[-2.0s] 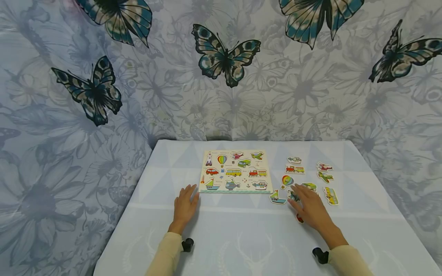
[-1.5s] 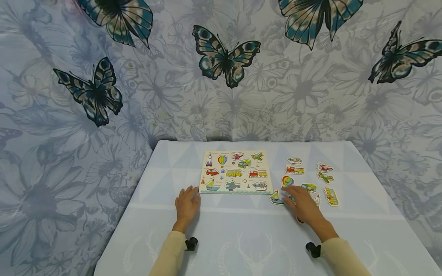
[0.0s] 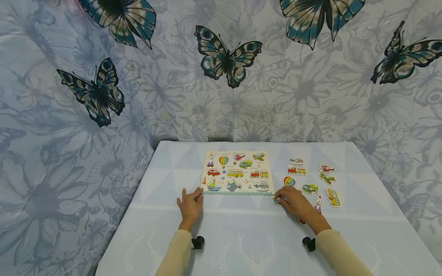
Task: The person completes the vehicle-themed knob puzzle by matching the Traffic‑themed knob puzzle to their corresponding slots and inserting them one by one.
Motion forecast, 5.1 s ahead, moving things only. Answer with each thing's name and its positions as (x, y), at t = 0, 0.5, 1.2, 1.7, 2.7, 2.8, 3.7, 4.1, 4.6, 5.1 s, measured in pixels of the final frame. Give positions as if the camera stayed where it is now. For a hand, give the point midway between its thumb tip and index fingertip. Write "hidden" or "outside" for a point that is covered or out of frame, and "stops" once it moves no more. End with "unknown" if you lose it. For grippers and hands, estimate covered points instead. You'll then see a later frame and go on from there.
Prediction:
sailboat puzzle piece: (278, 199) (277, 199) (261, 192) (249, 188) (221, 186) (219, 187) (214, 187) stops
right hand: (278, 201) (276, 199) (259, 194) (246, 192) (219, 189) (217, 189) (212, 188) (212, 188) (221, 183) (241, 178)

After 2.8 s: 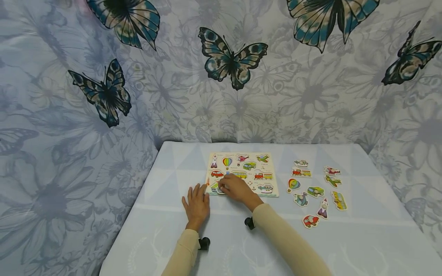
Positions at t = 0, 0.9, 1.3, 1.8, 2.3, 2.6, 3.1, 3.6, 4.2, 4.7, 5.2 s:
hot-air balloon puzzle piece: (294, 185) (294, 185) (294, 185) (294, 185) (294, 185) (294, 185) hidden hidden (294, 186) (294, 186) (283, 181)
right hand: (220, 191) (215, 190) (215, 189) (224, 185) (244, 180) (256, 179) (270, 179) (285, 180) (291, 187) (292, 187) (281, 180)

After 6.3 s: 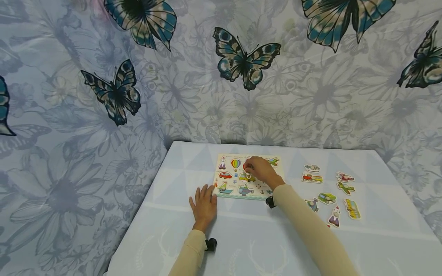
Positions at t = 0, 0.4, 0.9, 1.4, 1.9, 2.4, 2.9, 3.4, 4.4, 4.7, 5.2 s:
hot-air balloon puzzle piece: (247, 168) (240, 165) (236, 163) stops
right hand: (245, 171) (239, 168) (236, 166) (236, 163) (235, 170) (234, 173) (258, 168) (282, 170) (312, 179) stops

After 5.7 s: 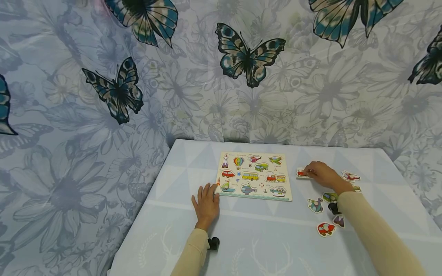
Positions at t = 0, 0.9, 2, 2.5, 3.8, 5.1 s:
red train puzzle piece: (306, 174) (285, 175) (274, 177) stops
right hand: (307, 175) (285, 176) (274, 179) (275, 181) (277, 180) (305, 186)

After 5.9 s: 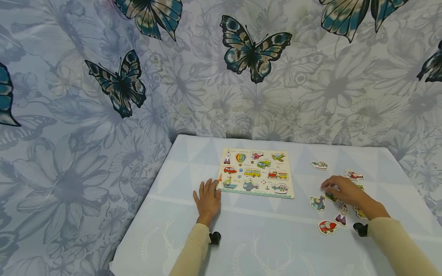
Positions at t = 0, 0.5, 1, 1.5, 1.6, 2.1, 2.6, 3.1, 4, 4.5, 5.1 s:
green and yellow vehicle puzzle piece: (332, 196) (332, 196) (333, 196) (334, 196) (334, 196) (332, 194) (321, 185) (307, 176) (283, 166) (270, 163) (263, 163)
right hand: (325, 190) (328, 195) (330, 197) (334, 200) (334, 200) (333, 197) (321, 187) (308, 177) (282, 168) (270, 164) (263, 164)

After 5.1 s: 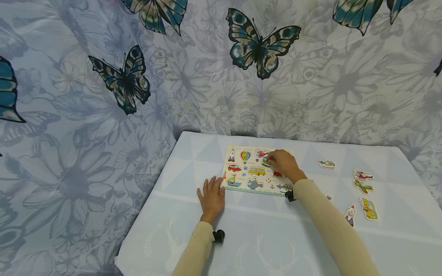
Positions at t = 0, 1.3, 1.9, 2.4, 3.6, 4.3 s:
green and yellow vehicle puzzle piece: (268, 162) (267, 162) (267, 168) (268, 173) stops
wooden vehicle puzzle board: (260, 171) (260, 171) (259, 175) (260, 183) stops
left hand: (222, 184) (222, 184) (221, 188) (222, 196) stops
right hand: (268, 162) (267, 164) (268, 168) (268, 175) (311, 161) (328, 164)

